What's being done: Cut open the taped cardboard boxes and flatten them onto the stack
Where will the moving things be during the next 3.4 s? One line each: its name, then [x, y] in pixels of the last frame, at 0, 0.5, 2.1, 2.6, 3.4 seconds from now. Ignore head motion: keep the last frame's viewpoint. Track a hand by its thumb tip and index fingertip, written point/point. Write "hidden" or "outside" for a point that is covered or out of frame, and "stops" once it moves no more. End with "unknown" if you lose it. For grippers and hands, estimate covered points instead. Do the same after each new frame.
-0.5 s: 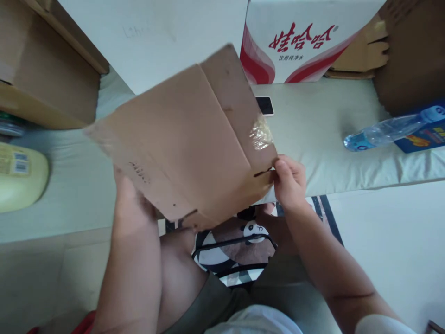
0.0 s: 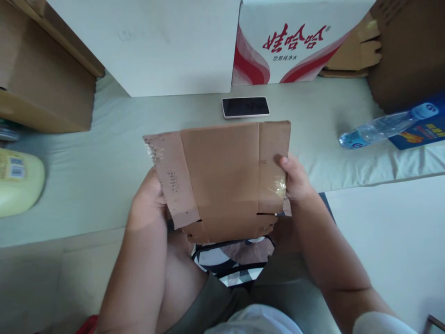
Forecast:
right hand: [276, 159]/[258, 159] [268, 147]/[260, 155] unknown

